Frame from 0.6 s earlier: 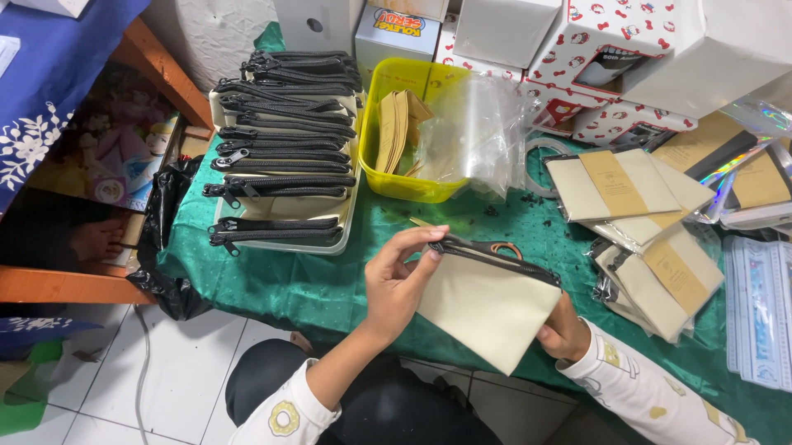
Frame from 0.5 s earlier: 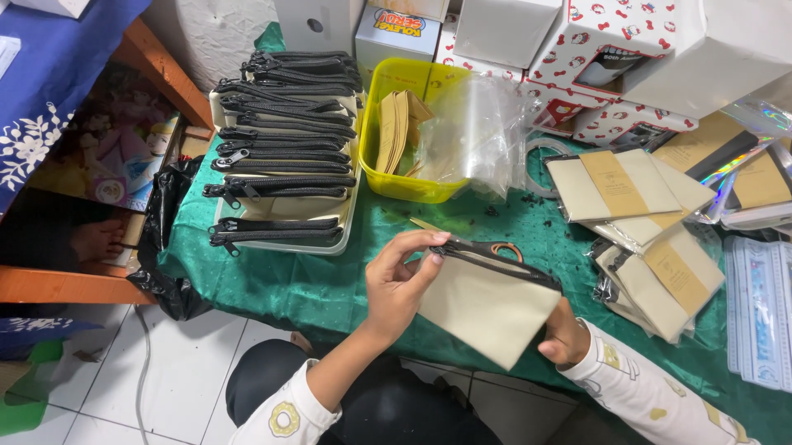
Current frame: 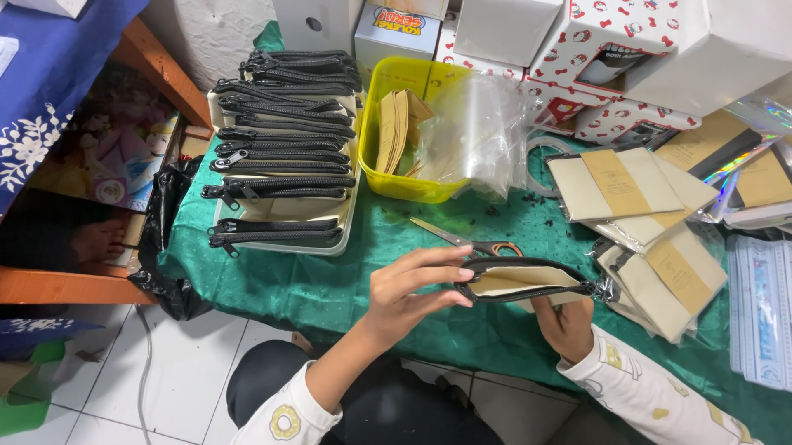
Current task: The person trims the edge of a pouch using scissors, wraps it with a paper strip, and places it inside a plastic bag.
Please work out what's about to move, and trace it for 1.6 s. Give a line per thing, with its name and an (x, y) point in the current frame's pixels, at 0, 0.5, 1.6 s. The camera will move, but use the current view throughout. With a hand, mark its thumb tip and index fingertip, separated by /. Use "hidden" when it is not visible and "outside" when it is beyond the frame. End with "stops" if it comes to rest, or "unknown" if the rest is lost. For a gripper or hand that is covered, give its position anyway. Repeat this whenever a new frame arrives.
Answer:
cream pouch with black zipper: (526, 282) (511, 279) (510, 263)
left hand: (471, 293)/(471, 271) (457, 272)/(455, 261) (444, 263)/(452, 254)

